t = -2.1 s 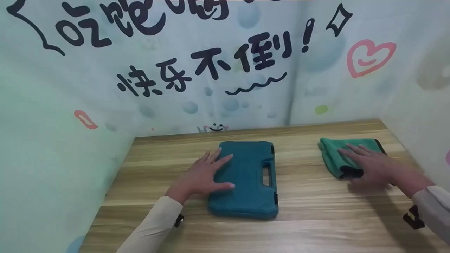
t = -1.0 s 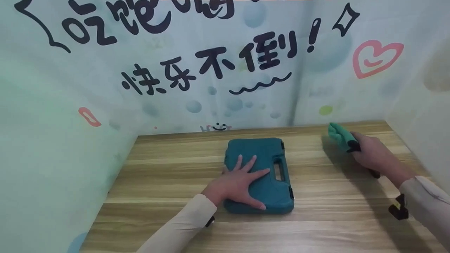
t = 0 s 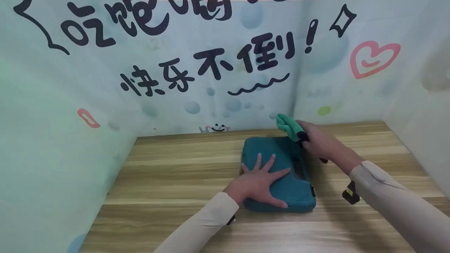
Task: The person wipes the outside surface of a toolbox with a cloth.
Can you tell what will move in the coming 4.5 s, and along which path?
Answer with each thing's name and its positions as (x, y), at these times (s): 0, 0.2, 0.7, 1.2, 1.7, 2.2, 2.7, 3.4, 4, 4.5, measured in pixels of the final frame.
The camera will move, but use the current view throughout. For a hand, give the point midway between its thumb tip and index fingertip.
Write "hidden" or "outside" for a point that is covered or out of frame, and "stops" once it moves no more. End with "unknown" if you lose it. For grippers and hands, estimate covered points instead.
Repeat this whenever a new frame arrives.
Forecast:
green cloth with black trim: (293, 131) (281, 138) (278, 141) (273, 142) (272, 141) (271, 144) (272, 144) (284, 140) (292, 140) (293, 142)
right hand: (297, 126) (282, 132) (264, 139) (259, 140) (258, 141) (260, 149) (264, 149) (277, 138) (286, 135) (288, 139)

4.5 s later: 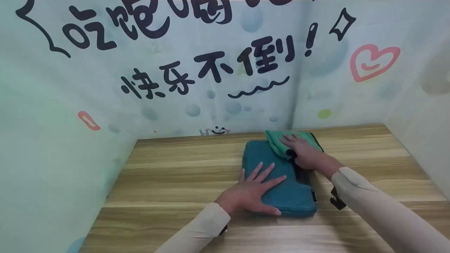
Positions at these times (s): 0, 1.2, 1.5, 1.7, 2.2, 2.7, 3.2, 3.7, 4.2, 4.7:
green cloth with black trim: (293, 145) (294, 153) (294, 153) (294, 153) (291, 152) (272, 154) (268, 158) (266, 170) (267, 174) (267, 180)
left hand: (282, 189) (265, 181) (259, 182) (256, 181) (252, 180) (252, 180) (251, 182) (254, 186) (254, 182) (253, 182)
right hand: (288, 141) (289, 154) (289, 153) (289, 153) (282, 150) (264, 157) (262, 163) (262, 176) (263, 183) (267, 189)

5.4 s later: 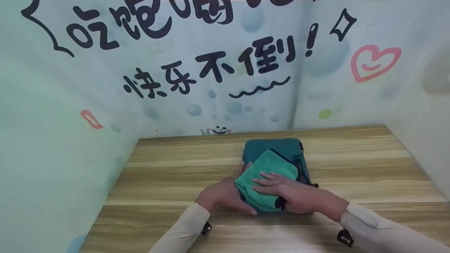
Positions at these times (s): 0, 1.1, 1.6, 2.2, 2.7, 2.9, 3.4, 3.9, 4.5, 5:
green cloth with black trim: (267, 179) (273, 176) (273, 177) (272, 176) (275, 177) (281, 178) (297, 179) (304, 175) stops
left hand: (253, 180) (257, 177) (257, 177) (258, 177) (258, 177) (259, 177) (259, 177) (261, 176) stops
right hand: (268, 187) (275, 183) (275, 183) (274, 184) (278, 184) (285, 186) (299, 187) (312, 182) (314, 177) (314, 176)

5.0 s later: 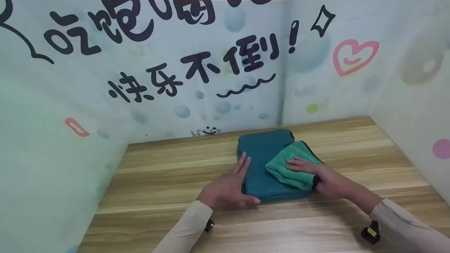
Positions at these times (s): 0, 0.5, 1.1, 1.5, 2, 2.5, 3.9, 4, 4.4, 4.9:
green cloth with black trim: (295, 166) (297, 172) (295, 174) (289, 176) (269, 176) (275, 160) (295, 144) (311, 138) (342, 133) (340, 138)
left hand: (254, 173) (254, 173) (254, 174) (254, 174) (253, 174) (247, 174) (254, 172) (255, 172) (259, 177) (268, 181)
right hand: (303, 169) (298, 176) (292, 178) (283, 181) (266, 182) (286, 163) (306, 145) (317, 137) (343, 126) (342, 129)

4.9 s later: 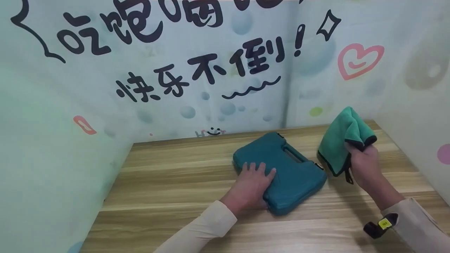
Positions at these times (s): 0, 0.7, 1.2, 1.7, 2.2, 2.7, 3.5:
green cloth with black trim: (345, 141) (353, 137) (355, 139) (349, 142) (344, 142) (325, 147) (307, 133)
left hand: (271, 182) (281, 184) (291, 181) (295, 175) (293, 174) (282, 173) unknown
right hand: (346, 132) (359, 128) (358, 129) (352, 132) (346, 132) (323, 141) (304, 135)

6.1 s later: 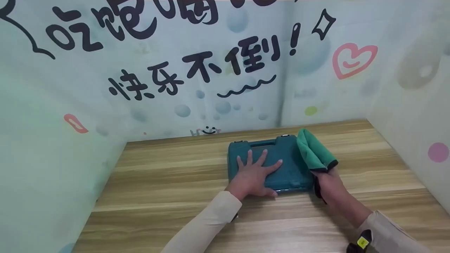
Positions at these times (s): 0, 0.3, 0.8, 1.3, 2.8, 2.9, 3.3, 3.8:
green cloth with black trim: (316, 153) (312, 147) (305, 137) (299, 133) (308, 149) (309, 150) (310, 153) (313, 152)
right hand: (310, 148) (309, 148) (301, 140) (298, 138) (305, 149) (305, 149) (308, 155) (311, 153)

